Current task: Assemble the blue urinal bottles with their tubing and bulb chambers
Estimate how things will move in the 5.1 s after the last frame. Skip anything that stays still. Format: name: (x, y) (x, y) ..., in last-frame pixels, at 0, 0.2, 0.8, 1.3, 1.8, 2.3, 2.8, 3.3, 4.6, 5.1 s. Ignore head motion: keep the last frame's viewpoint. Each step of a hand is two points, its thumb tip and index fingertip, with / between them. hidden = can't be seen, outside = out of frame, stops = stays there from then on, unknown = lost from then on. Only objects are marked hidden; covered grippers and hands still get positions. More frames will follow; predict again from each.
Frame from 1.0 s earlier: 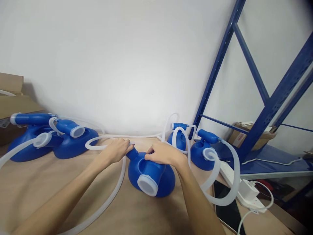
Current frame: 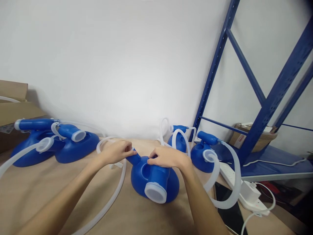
blue bulb chamber: (158, 178) (157, 177) (162, 179) (150, 169) (139, 146) (120, 141) (116, 141) (114, 136) (124, 130) (124, 137)
long translucent tube with plug cap: (119, 186) (119, 187) (116, 194) (115, 193) (114, 193) (115, 194) (114, 194) (113, 195) (115, 195) (112, 197)
white plastic ring: (156, 193) (153, 192) (160, 195) (145, 189) (125, 161) (99, 143) (91, 141) (87, 142) (95, 130) (100, 131)
translucent round lid with tab: (155, 194) (152, 193) (160, 197) (144, 190) (122, 162) (95, 143) hidden hidden (92, 130) (99, 134)
left hand: (138, 151)/(128, 154) (139, 149)/(126, 153) (125, 151)/(111, 154) (132, 161)/(135, 152) (134, 157)/(136, 135) (113, 147)/(118, 130) (103, 133)/(114, 131) (106, 126)/(112, 126) (119, 124)/(115, 127) (111, 121)/(112, 125)
right hand: (149, 162)/(155, 169) (146, 161)/(155, 168) (149, 165)/(155, 170) (146, 140)/(145, 143) (153, 127)/(147, 125) (145, 139)/(142, 139) (145, 141)/(141, 141) (142, 145)/(139, 129) (145, 144)/(147, 129) (132, 153)/(139, 121)

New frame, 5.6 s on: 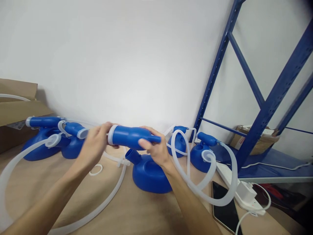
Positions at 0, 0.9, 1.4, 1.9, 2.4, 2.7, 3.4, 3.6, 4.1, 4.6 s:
blue bulb chamber: (133, 138) (146, 134) (141, 134) (143, 134) (139, 131) (139, 131) (128, 142) (129, 140) (131, 141) (129, 137)
white plastic ring: (112, 134) (120, 130) (120, 130) (116, 150) (111, 177) stops
translucent round lid with tab: (108, 134) (108, 132) (105, 153) (100, 180) stops
left hand: (113, 120)/(119, 124) (110, 117)/(119, 124) (122, 132)/(120, 135) unknown
right hand: (137, 139)/(137, 130) (142, 144)/(142, 125) (139, 143)/(143, 125) (146, 140)/(147, 125) (147, 128)/(143, 126) (150, 127)/(144, 128) (130, 150)/(135, 134) (133, 145)/(136, 133) (143, 143)/(140, 135) (137, 141)/(138, 132)

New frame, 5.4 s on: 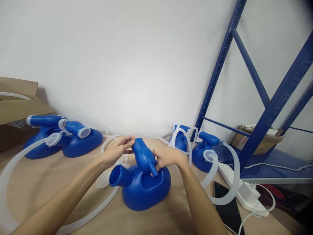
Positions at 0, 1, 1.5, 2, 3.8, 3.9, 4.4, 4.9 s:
blue urinal bottle: (146, 187) (153, 168) (162, 158) (162, 158) (162, 158) (162, 158) (163, 157) (152, 150)
blue bulb chamber: (144, 156) (163, 139) (163, 139) (163, 139) (163, 139) (163, 139) (164, 139) (155, 135)
long translucent tube with plug cap: (110, 198) (118, 188) (117, 188) (110, 186) (105, 166) (105, 170) (107, 170) (112, 153)
left hand: (140, 140)/(141, 142) (138, 163)/(143, 153) (147, 163)/(150, 146) (118, 170)/(124, 154) (160, 188)/(158, 184) (161, 223)/(167, 195) (150, 208)/(159, 190) (146, 168)/(150, 170)
right hand: (152, 175)/(154, 168) (168, 144)/(163, 140) (214, 217)/(181, 201) (157, 190)/(124, 193) (136, 180)/(129, 175) (147, 159)/(143, 157) (164, 152)/(170, 148) (156, 156)/(153, 145)

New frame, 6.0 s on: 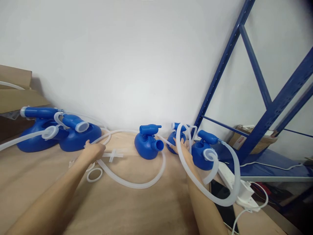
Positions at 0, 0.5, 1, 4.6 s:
long translucent tube with plug cap: hidden (143, 200) (136, 202) (116, 190)
long translucent tube: (166, 141) hidden hidden (166, 175)

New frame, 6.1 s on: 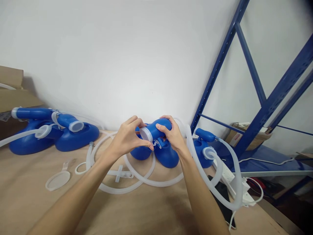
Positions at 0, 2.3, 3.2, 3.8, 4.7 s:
blue bulb chamber: (158, 129) (156, 123) (162, 120) (156, 125) (139, 125)
long translucent tube: (159, 184) (154, 187) (156, 186) (158, 190) (161, 202)
white plastic ring: (148, 134) (137, 124) (104, 157) (80, 181) (80, 181)
left hand: (159, 146)/(144, 131) (107, 140)/(106, 137) unknown
right hand: (156, 124)/(160, 119) (153, 123)/(164, 112) (161, 119)/(169, 112) (156, 123)/(161, 115) (159, 124)/(159, 115)

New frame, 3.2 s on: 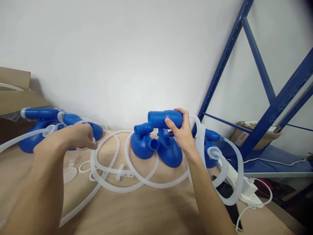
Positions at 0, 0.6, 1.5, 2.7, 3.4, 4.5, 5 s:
blue bulb chamber: (166, 119) (159, 124) (142, 124) (139, 124) stops
long translucent tube: (160, 185) (162, 189) (165, 202) (160, 195) (155, 188) (160, 201) (159, 201)
white plastic ring: (109, 156) (85, 180) stops
right hand: (165, 118)/(173, 111) (159, 122)/(164, 114) (162, 124)/(163, 114) (157, 124)/(157, 114) (155, 128)/(155, 120) (154, 125)/(154, 117) (156, 123)/(155, 116)

